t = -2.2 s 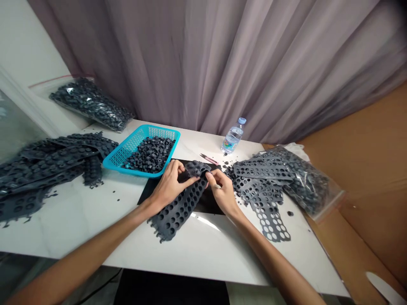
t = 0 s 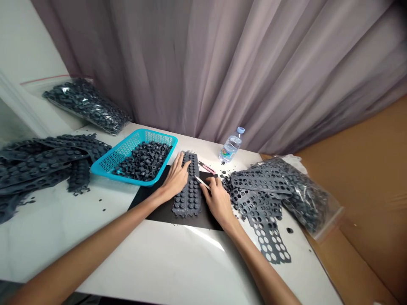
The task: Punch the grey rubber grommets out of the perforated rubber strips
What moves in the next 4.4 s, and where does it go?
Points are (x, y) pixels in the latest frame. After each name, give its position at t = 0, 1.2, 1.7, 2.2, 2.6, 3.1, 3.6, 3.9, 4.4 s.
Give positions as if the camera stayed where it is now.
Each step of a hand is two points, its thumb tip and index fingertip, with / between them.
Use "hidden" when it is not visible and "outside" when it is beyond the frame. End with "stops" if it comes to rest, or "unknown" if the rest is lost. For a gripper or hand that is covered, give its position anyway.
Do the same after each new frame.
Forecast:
grey rubber grommet strip: (189, 185) (183, 174) (183, 174) (183, 174) (183, 174) (183, 174) (188, 182) stops
slim white hand tool: (203, 184) (205, 194) (205, 194) (205, 194) (205, 194) (205, 194) (205, 190) (206, 191) (206, 197)
left hand: (189, 171)/(191, 161) (204, 201)/(207, 199) unknown

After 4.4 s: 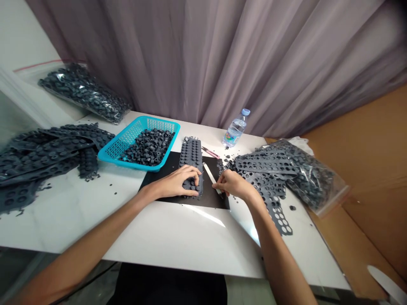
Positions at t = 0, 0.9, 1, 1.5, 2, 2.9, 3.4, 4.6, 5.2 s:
slim white hand tool: (212, 178) (217, 191) (216, 191) (213, 204) (209, 203) (210, 218) (213, 203) (210, 215) (232, 193)
right hand: (213, 186)/(221, 192) (208, 189)/(210, 190) (208, 190)/(207, 191) (205, 195)/(205, 195) (204, 195)/(203, 195) (202, 196)/(197, 189) (209, 192)/(205, 186) (200, 194)/(197, 189) (225, 177)/(227, 170)

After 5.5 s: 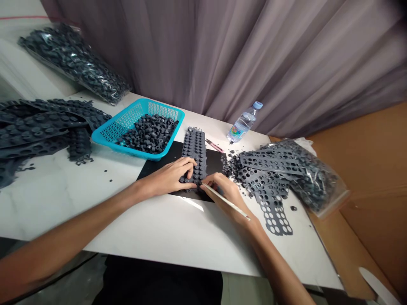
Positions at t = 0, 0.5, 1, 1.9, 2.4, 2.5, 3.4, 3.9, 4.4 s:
slim white hand tool: (227, 202) (225, 201) (222, 204) (242, 185) (231, 195) (231, 197) (214, 205) (217, 204) (214, 207)
left hand: (196, 185)/(189, 179) (198, 184)/(193, 180) (197, 185)/(193, 180) (198, 186)/(192, 180) (199, 189)/(197, 185) (198, 190)/(196, 185) (188, 186)/(185, 181) stops
right hand: (204, 186)/(204, 186) (204, 188)/(201, 187) (201, 187)/(198, 183) (236, 170)/(234, 168) (213, 179)/(213, 179) (212, 181)/(211, 180) (191, 192)/(191, 191) (193, 190)/(193, 189) (193, 189)/(190, 186)

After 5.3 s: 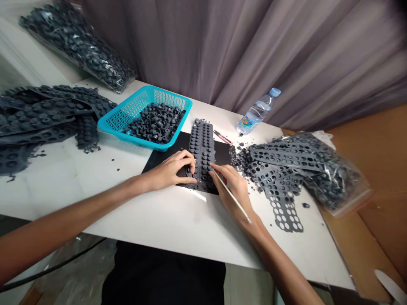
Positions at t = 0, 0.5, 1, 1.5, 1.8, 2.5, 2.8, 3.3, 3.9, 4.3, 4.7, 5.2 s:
grey rubber grommet strip: (202, 153) (201, 152) (201, 152) (202, 154) (201, 153) (202, 153) (201, 153) (201, 153) (205, 143) (206, 145) (205, 153) (203, 153)
slim white hand tool: (231, 195) (222, 203) (217, 210) (237, 191) (240, 186) (237, 187) (227, 191) (225, 185) (232, 191) (227, 189) (260, 176) (231, 197)
left hand: (197, 181)/(192, 174) (196, 180)/(193, 174) (197, 180)/(193, 174) (197, 181)/(193, 175) (197, 182)/(193, 174) (197, 181)/(192, 175) (195, 180)/(189, 173) (194, 180)/(190, 173) (192, 151)/(188, 155) (193, 154)/(189, 159) (194, 180)/(192, 172) (192, 182)/(188, 172)
right hand: (213, 173)/(210, 164) (199, 185)/(199, 183) (200, 180)/(197, 176) (230, 166)/(230, 160) (234, 166)/(233, 160) (231, 168)/(229, 167) (220, 172)/(217, 171) (216, 167)/(215, 170) (221, 171)/(218, 171) (216, 169)/(214, 167) (237, 163)/(232, 176) (221, 171)/(211, 160)

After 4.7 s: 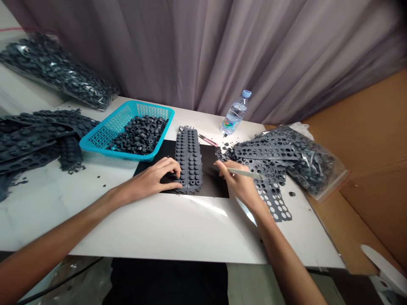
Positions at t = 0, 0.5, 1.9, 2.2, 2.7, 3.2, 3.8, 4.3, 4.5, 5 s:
slim white hand tool: (242, 173) (219, 196) (227, 194) (227, 193) (216, 199) (208, 203) (207, 201) (204, 211) (203, 213) (208, 205)
left hand: (181, 186)/(179, 178) (179, 188)/(175, 179) (174, 197)/(160, 193) (175, 191)/(173, 181) (178, 188)/(170, 183) stops
right hand: (219, 164)/(218, 176) (208, 173)/(198, 164) (209, 172)/(209, 172) (207, 173)/(209, 174) (194, 185)/(189, 176) (183, 188)/(183, 186) (181, 191)/(184, 187) (180, 189)/(178, 183) (181, 186)/(180, 181) (181, 190)/(183, 188)

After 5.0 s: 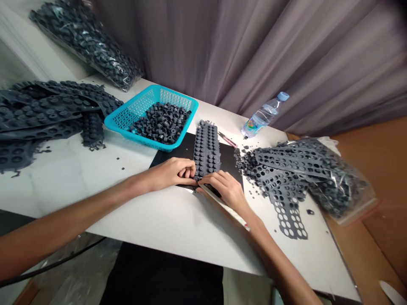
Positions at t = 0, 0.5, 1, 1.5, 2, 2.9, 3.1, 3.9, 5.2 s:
slim white hand tool: (226, 208) (219, 215) (225, 201) (260, 186) (242, 198) (237, 203) (235, 203) (251, 190) (244, 207)
left hand: (198, 183)/(191, 178) (199, 184)/(191, 177) (200, 185)/(190, 178) (196, 186)/(192, 174) (209, 191)/(211, 174) (210, 186)/(209, 176) (210, 187)/(209, 175) (209, 189)/(206, 177) (212, 190)/(208, 179)
right hand: (199, 187)/(201, 185) (197, 184)/(197, 179) (216, 172)/(216, 162) (253, 171)/(257, 160) (221, 181)/(220, 179) (215, 185)/(212, 184) (213, 185)/(209, 178) (245, 169)/(243, 165) (217, 190)/(217, 187)

